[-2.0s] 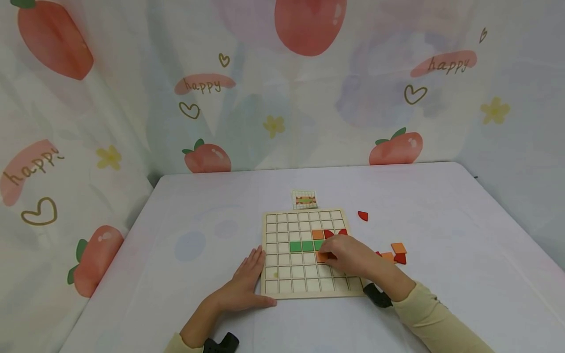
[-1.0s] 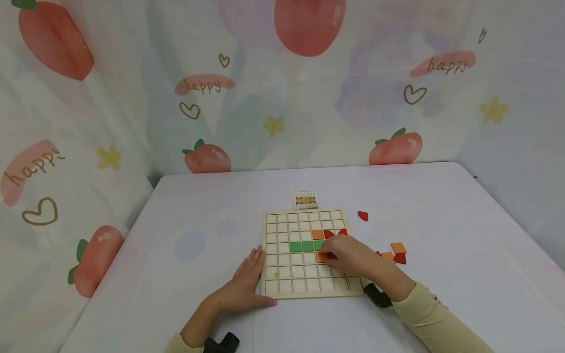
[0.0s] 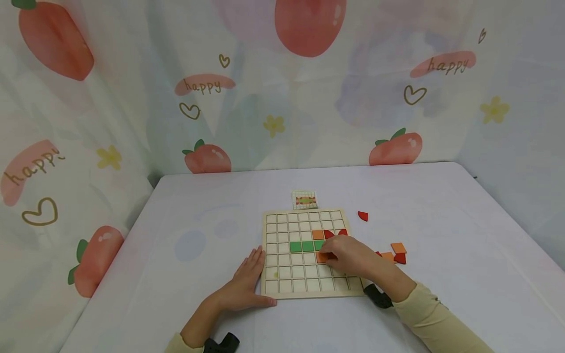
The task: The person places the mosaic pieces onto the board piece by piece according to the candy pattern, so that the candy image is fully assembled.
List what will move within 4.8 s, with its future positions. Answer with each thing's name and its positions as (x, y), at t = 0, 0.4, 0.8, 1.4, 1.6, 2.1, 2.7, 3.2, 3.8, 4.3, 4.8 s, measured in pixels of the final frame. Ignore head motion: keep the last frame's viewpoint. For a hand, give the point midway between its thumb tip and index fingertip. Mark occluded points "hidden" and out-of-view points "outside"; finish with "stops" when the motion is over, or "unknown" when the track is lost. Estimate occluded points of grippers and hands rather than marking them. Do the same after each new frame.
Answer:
right hand: (333, 262) (344, 254) (353, 252) (369, 246) (373, 246) (386, 244) (399, 245) (403, 246) stops

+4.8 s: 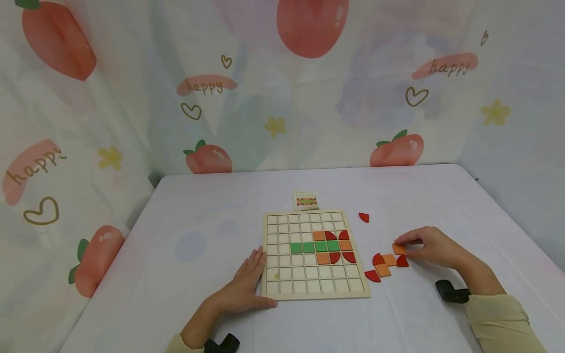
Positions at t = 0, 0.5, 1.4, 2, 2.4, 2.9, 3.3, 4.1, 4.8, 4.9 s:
orange square tile: (400, 250) (393, 242) (367, 237) (345, 235) (339, 233) (326, 234) (320, 235) (308, 235) stops
right hand: (407, 249) (401, 243) (376, 238) (355, 235) (347, 234) (336, 235) (328, 235) (315, 236) stops

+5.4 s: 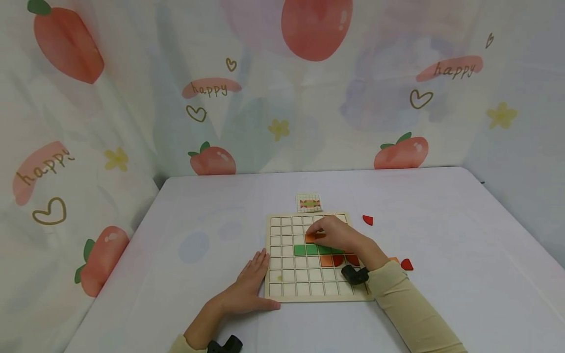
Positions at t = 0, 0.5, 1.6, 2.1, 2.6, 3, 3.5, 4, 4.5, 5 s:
right hand: (319, 239) (319, 240) (325, 237) (340, 235) (354, 237) (365, 241) (379, 246) (389, 252) (396, 261) (400, 263)

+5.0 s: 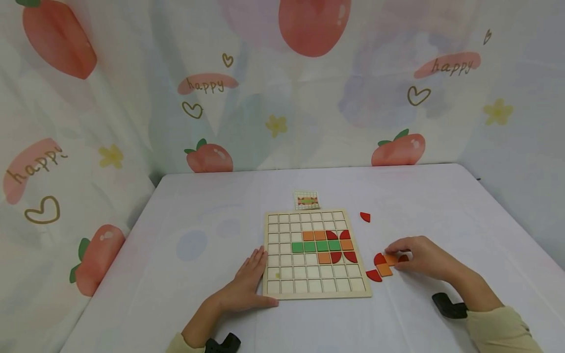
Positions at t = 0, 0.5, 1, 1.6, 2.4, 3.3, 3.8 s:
orange square tile: (391, 259) (391, 259) (391, 260) (386, 258) (365, 256) (343, 253) (328, 251)
right hand: (397, 259) (397, 260) (397, 261) (393, 259) (371, 257) (349, 254) (336, 253)

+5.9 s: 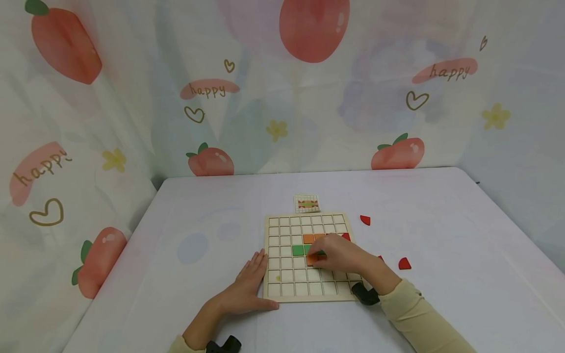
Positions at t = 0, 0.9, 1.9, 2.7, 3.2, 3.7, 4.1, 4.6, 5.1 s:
right hand: (319, 263) (319, 264) (324, 258) (340, 241) (354, 227) (366, 218) (373, 217) (374, 219) (373, 222)

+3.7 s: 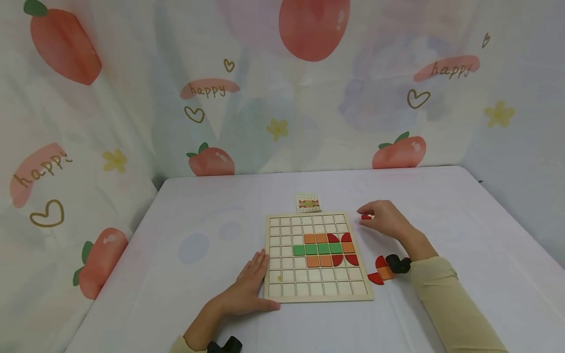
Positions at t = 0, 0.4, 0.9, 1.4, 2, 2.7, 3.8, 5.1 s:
right hand: (368, 217) (374, 217) (375, 219) (375, 222) (374, 226) (374, 224) (376, 227) (372, 222)

